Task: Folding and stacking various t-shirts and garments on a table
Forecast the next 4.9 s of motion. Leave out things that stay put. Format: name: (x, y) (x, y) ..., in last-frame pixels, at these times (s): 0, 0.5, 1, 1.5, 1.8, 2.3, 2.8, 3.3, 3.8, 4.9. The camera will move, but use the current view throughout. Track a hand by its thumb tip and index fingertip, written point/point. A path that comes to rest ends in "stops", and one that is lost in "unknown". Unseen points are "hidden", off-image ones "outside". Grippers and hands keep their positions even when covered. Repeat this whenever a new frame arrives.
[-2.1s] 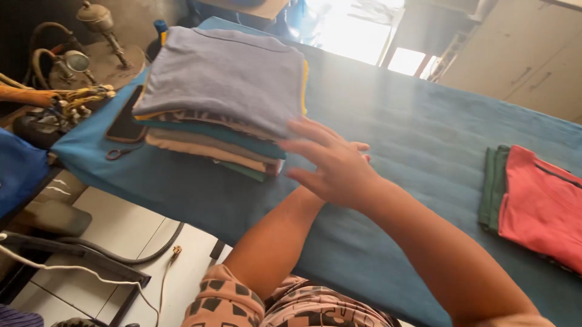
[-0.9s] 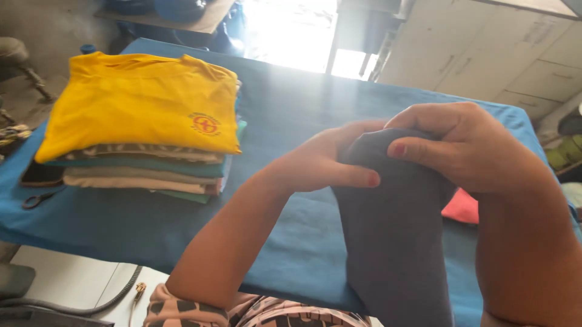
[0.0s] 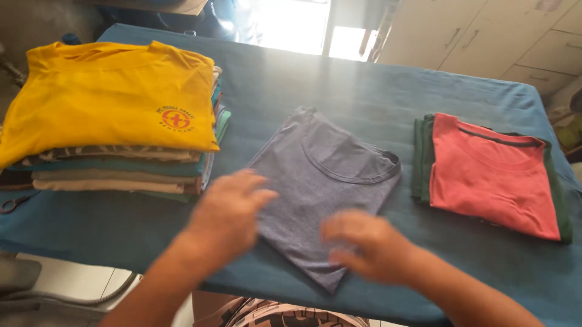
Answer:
grey-purple t-shirt: (320, 193) (304, 191) (315, 200) (309, 194) (308, 193) (308, 192) (309, 195) (309, 195) (301, 192) (314, 192)
left hand: (253, 213)/(275, 197) (316, 296)/(332, 257) (264, 218)/(244, 188) (239, 198)/(232, 195) (228, 200)/(227, 188) (244, 207)/(246, 178) (309, 157)/(290, 134) (300, 164)/(281, 140) (250, 223)/(223, 187) (271, 190)/(252, 158)
right hand: (329, 262)/(323, 239) (345, 171)/(352, 137) (294, 122)/(298, 108) (305, 102)/(308, 98) (306, 98)/(311, 89) (300, 109)/(299, 103) (298, 106)/(302, 98) (295, 108)/(303, 98) (298, 108)/(300, 108) (302, 102)/(307, 100)

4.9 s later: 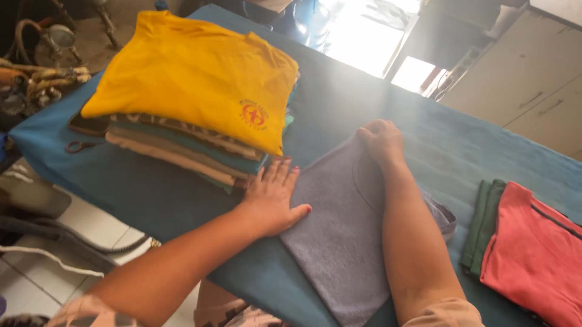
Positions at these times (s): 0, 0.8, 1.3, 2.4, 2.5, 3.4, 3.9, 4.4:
grey-purple t-shirt: (350, 223) (348, 223) (354, 224) (352, 216) (347, 213) (355, 212) (357, 220) (359, 218)
left hand: (312, 209)/(301, 171) (357, 195)/(346, 163) (345, 282)/(355, 239) outside/(368, 319) outside (299, 260)/(302, 226) (309, 262)/(302, 218) (287, 240)/(268, 196)
right hand: (363, 128)/(367, 126) (364, 128)/(364, 123) (376, 168)/(379, 153) (463, 241)/(468, 218) (449, 235)/(456, 213) outside/(312, 300) outside/(309, 309) outside/(308, 308)

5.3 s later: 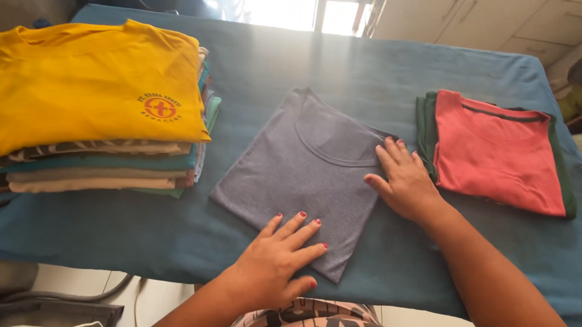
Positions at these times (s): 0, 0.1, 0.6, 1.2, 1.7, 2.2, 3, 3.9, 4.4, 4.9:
grey-purple t-shirt: (307, 177) (308, 179) (304, 181) (340, 237) (314, 184) (308, 173) (318, 182) (315, 192) (299, 197) (306, 204)
left hand: (309, 284)/(324, 247) (293, 264)/(313, 239) (297, 227)/(299, 213) (207, 164)/(219, 151) (283, 95)/(275, 60) (343, 241)/(357, 211) (317, 138)/(316, 119) (300, 204)/(303, 169) (235, 235)/(256, 214) (243, 240)/(260, 229)
right hand: (364, 185)/(375, 153) (359, 195)/(365, 163) (356, 249)/(323, 222) (459, 221)/(450, 201) (385, 124)/(405, 92) (340, 150)/(361, 125) (317, 146)/(326, 122) (341, 218)/(341, 174) (369, 248)/(351, 228) (385, 253)/(366, 235)

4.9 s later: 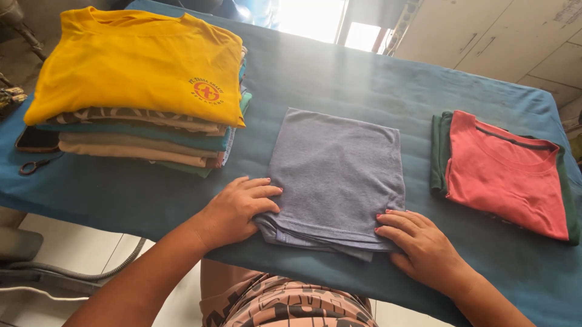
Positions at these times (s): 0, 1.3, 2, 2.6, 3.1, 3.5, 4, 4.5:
grey-purple t-shirt: (335, 182) (576, 169) (508, 165) (501, 168) stops
yellow t-shirt with red logo: (141, 65) (141, 65) (141, 65) (141, 65) (275, 76) (401, 86) (337, 171) (328, 174)
left hand: (259, 221)/(276, 212) (520, 47)/(517, 59) (438, 218)/(457, 187) (317, 174)/(306, 180) (308, 156)/(316, 148) (291, 152)/(297, 146) (326, 197)/(316, 169) (318, 153)/(309, 121)
right hand: (393, 251)/(377, 230) outside (502, 160)/(511, 149) (217, 133)/(206, 106) unknown

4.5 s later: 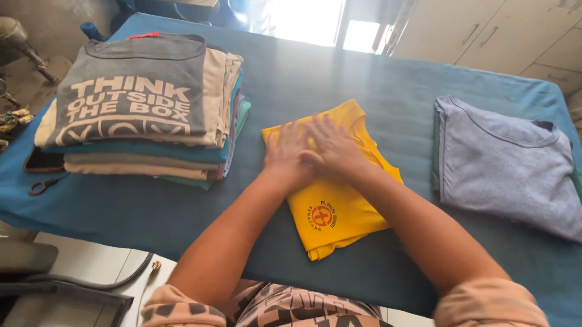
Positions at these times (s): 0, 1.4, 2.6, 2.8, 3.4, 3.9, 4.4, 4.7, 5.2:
yellow t-shirt with red logo: (332, 182) (333, 187) (331, 180) (334, 180) (327, 181) (336, 180) (406, 168) (369, 202) (340, 206)
left hand: (319, 164)/(309, 132) (306, 149)/(304, 130) (337, 279)/(344, 239) (333, 265)/(335, 246) (343, 284)/(349, 235) (282, 209)/(303, 191) (317, 166)/(324, 153) (325, 174)/(320, 147) (344, 237)/(336, 194)
right hand: (303, 158)/(311, 133) (310, 120)/(310, 111) (352, 230)/(353, 190) (419, 201)/(416, 199) (397, 223)/(400, 209) (341, 259)/(331, 234) (470, 159)/(471, 140) (412, 117)/(421, 108) (358, 168)/(361, 142)

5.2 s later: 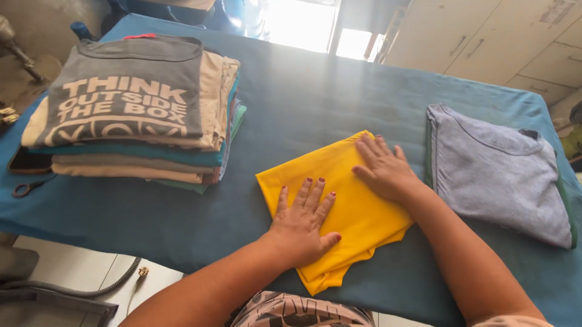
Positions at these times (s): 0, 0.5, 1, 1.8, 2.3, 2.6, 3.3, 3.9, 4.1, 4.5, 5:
left hand: (340, 238)/(333, 195) (331, 204)/(323, 168) (270, 167)/(266, 166) (324, 210)/(322, 173) (342, 325)/(363, 290) (360, 227)/(366, 195) (324, 280)/(320, 248) (336, 198)/(333, 196) (340, 182)/(340, 187) (351, 171)/(348, 174) (354, 163)/(354, 162)
right hand: (354, 169)/(358, 143) (361, 138)/(364, 126) (360, 136)/(361, 136) (359, 134)/(362, 134) (360, 133)/(360, 138) (359, 135)/(365, 129) (392, 224)/(391, 195) (384, 211)/(384, 201) (384, 216)/(386, 209) (364, 205)/(374, 190) (373, 192)/(369, 189)

